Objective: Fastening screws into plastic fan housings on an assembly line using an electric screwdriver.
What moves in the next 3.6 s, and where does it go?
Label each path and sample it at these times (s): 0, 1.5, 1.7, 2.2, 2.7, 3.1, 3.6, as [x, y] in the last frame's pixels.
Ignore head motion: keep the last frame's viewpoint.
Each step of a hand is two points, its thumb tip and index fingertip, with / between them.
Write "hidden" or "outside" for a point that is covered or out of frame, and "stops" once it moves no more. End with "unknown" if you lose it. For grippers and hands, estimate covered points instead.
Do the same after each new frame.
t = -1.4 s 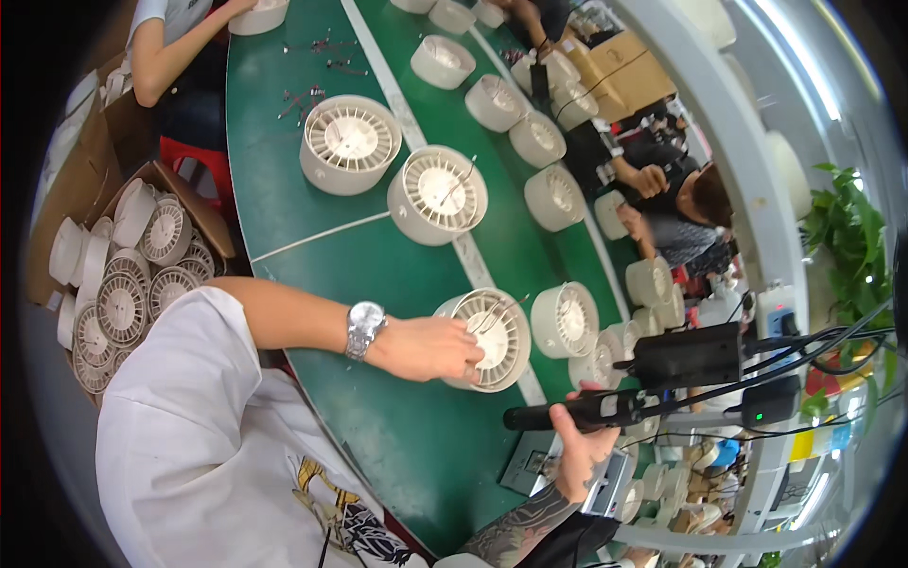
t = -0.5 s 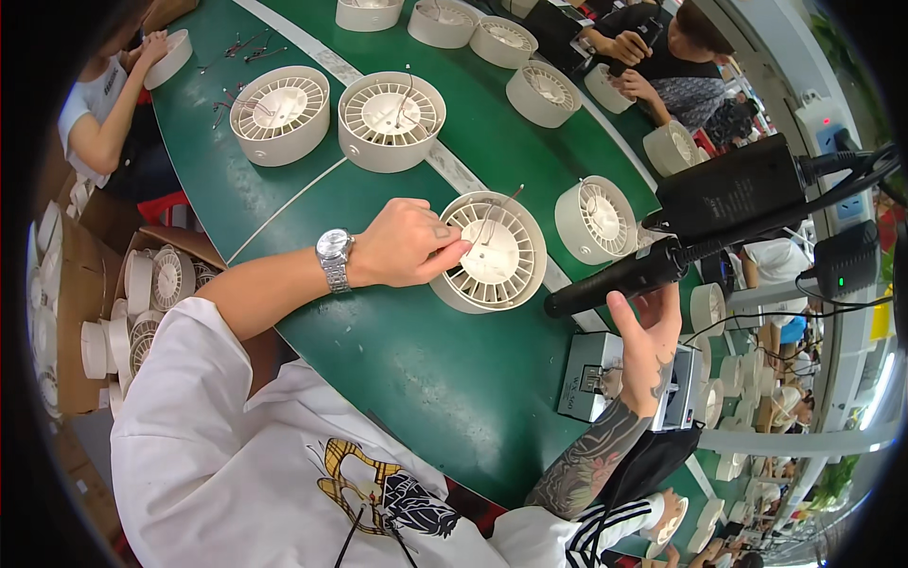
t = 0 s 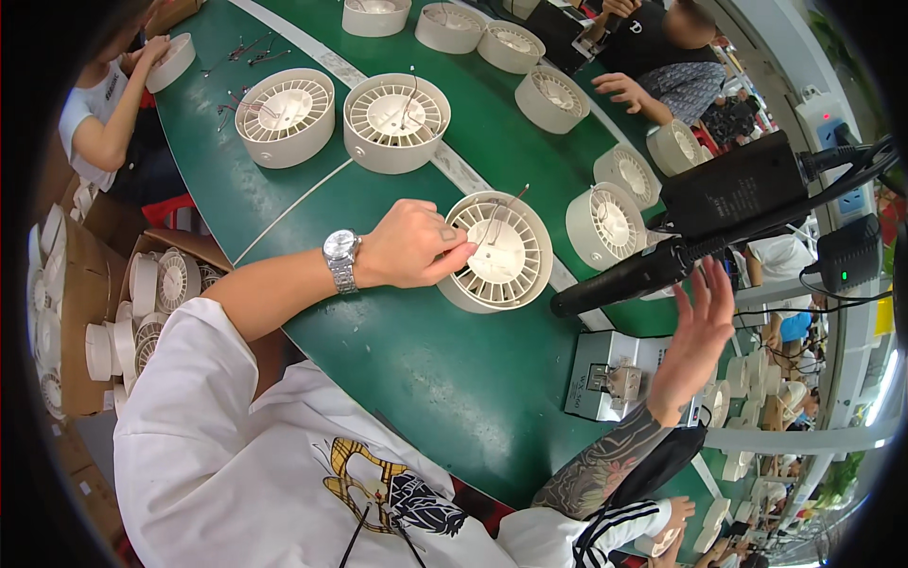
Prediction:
left hand: [470, 247]/[450, 251] [427, 317]/[458, 290] [427, 318]/[461, 291] [442, 307]/[485, 284] [445, 295]/[488, 273] stops
right hand: [716, 308]/[721, 268] [498, 348]/[470, 428] [523, 367]/[503, 433] [694, 405]/[764, 436] [673, 398]/[749, 424] [659, 399]/[742, 410] [642, 402]/[733, 424]

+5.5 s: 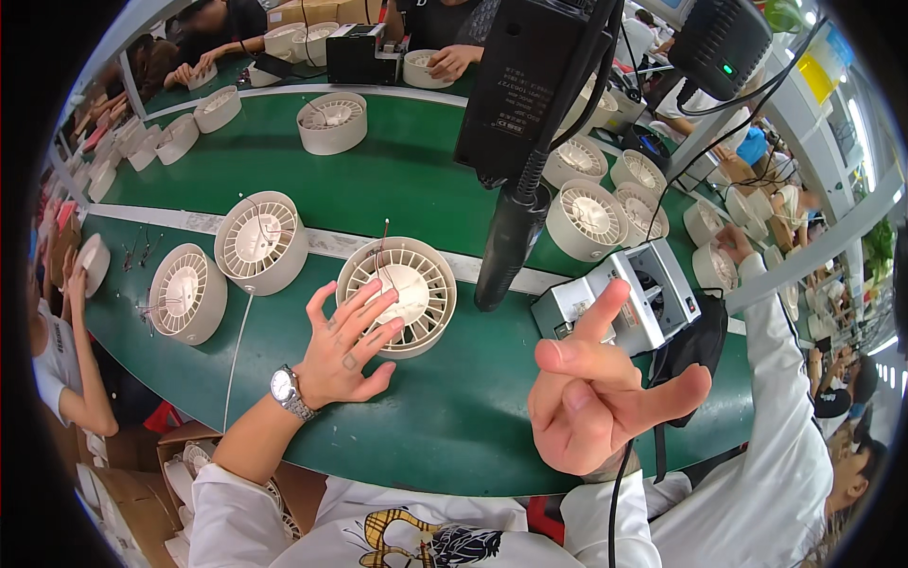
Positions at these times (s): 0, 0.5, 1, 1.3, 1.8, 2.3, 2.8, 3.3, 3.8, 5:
left hand: [387, 361]/[403, 320] [385, 361]/[401, 320] [388, 362]/[405, 321] [385, 370]/[397, 334] [494, 424]/[525, 382] [491, 424]/[506, 388] [507, 446]/[523, 380] [524, 455]/[510, 425] [525, 463]/[480, 455] [523, 466]/[531, 403]
right hand: [574, 374]/[684, 366] [570, 381]/[686, 342] [556, 379]/[676, 305] [536, 399]/[657, 293] [544, 415]/[687, 349] [514, 414]/[668, 326] [540, 426]/[698, 308] [541, 429]/[696, 289] [523, 435]/[716, 307] [531, 433]/[708, 314]

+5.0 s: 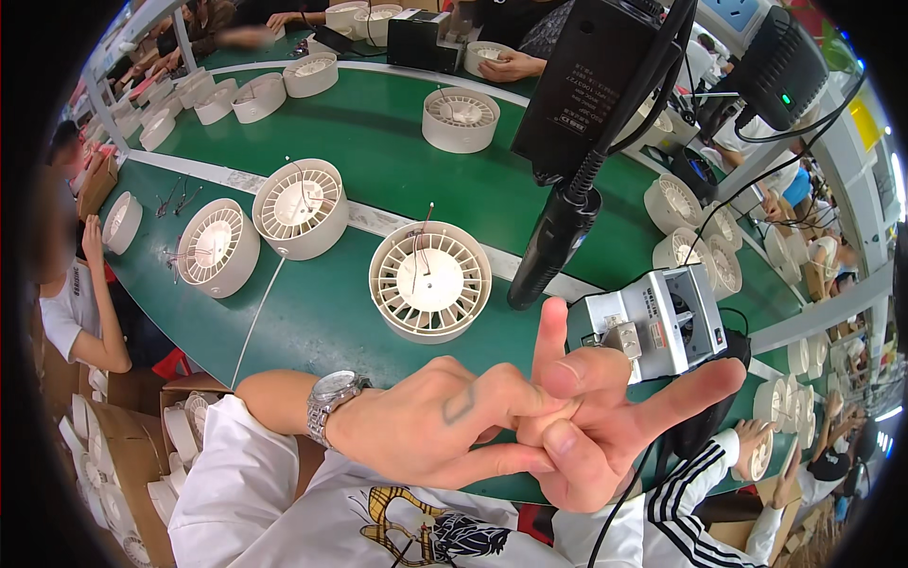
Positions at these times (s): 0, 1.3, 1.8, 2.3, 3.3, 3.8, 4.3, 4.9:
left hand: [529, 470]/[550, 409] [534, 463]/[557, 396] [520, 458]/[520, 433] [526, 459]/[516, 431] [530, 466]/[536, 444] [530, 470]/[545, 418] [533, 467]/[544, 419] [529, 466]/[520, 442]
right hand: [546, 439]/[738, 348] [525, 441]/[725, 362] [523, 434]/[675, 416] [522, 432]/[618, 453] [534, 435]/[603, 464] [543, 446]/[615, 452] [546, 442]/[619, 441] [548, 450]/[616, 454]

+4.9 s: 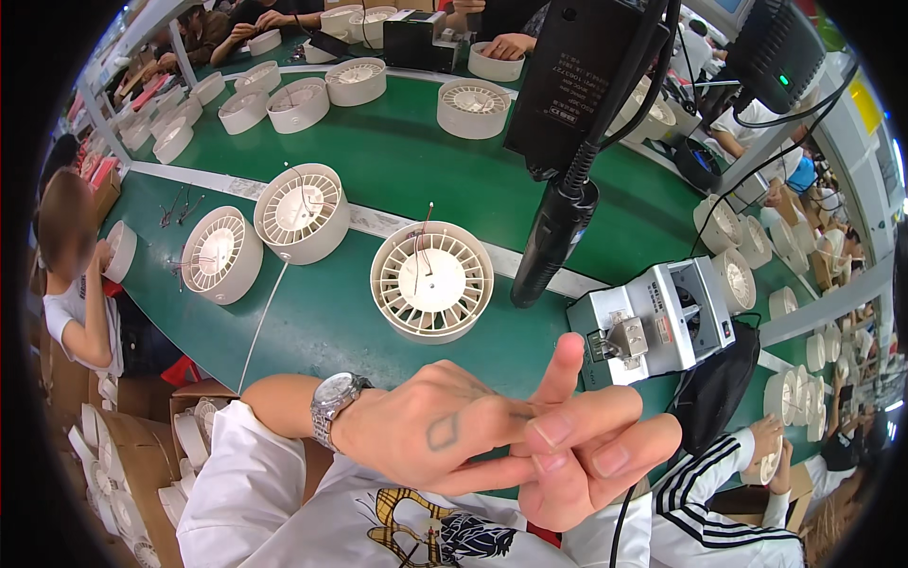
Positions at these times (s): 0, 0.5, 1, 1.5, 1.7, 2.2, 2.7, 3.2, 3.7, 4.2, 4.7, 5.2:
left hand: [525, 464]/[515, 440] [519, 467]/[542, 446] [517, 471]/[542, 440] [521, 475]/[551, 433] [520, 473]/[549, 431] [504, 466]/[533, 430] [513, 472]/[545, 430] [517, 478]/[542, 429] [527, 470]/[498, 430] [520, 475]/[497, 434] [537, 475]/[562, 437] [512, 491]/[533, 485]
right hand: [538, 449]/[608, 453] [539, 443]/[604, 452] [539, 440]/[605, 451] [534, 443]/[599, 465] [533, 450]/[597, 466] [532, 447]/[593, 458] [530, 437]/[592, 442] [552, 453]/[586, 463] [536, 454]/[602, 446] [535, 452]/[605, 447] [548, 447]/[607, 459] [681, 321]/[755, 308]

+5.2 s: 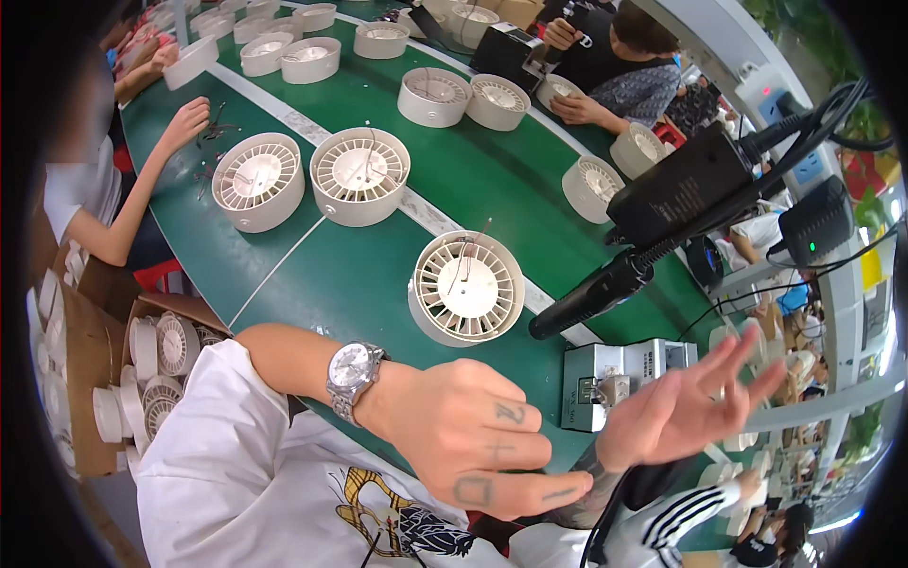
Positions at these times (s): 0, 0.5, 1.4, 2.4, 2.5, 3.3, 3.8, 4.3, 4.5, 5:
white round fan housing with wires: [467, 288] [467, 288] [463, 285] [444, 369] [446, 366] [443, 361] [442, 363] [444, 362] [443, 363] [443, 370]
black electric screwdriver: [593, 294] [591, 292] hidden [668, 368] [686, 381] [679, 358] [679, 362] [677, 368] [680, 368] [678, 376]
left hand: [538, 477]/[570, 468] [421, 234]/[413, 231] [432, 254]/[452, 239] [414, 335]/[448, 327] [415, 335]/[447, 325] [413, 331]/[449, 315] [412, 330]/[446, 315] [413, 328]/[447, 315] [414, 328]/[445, 317] [416, 333]/[450, 322]
right hand: [686, 373]/[737, 376] [560, 282]/[592, 257] unknown

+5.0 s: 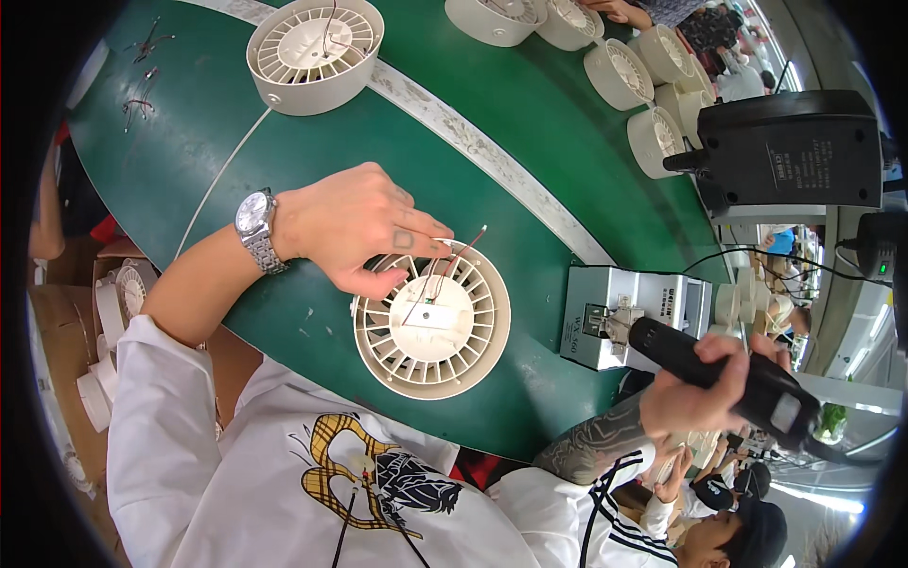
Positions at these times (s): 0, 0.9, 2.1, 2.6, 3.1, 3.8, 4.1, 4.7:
white round fan housing with wires: [431, 319] [430, 316] [431, 317] [431, 317] [431, 318] [430, 317] [431, 319] [435, 356]
black electric screwdriver: [725, 381] [715, 367] [714, 367] [714, 368] [715, 362] [715, 364] [715, 358] [697, 394]
left hand: [394, 267]/[440, 251] [393, 264]/[437, 252] [393, 265]/[438, 250] [394, 265]/[438, 248] [393, 263]/[436, 250] [392, 262]/[439, 249] [392, 264]/[438, 251] [406, 305]/[453, 292]
right hand: [748, 354]/[785, 347] [732, 343]/[770, 333] [728, 339]/[769, 332] [729, 336]/[770, 332] [734, 336]/[766, 328] [729, 333]/[769, 330] [728, 328]/[761, 323] [732, 391]/[777, 361]

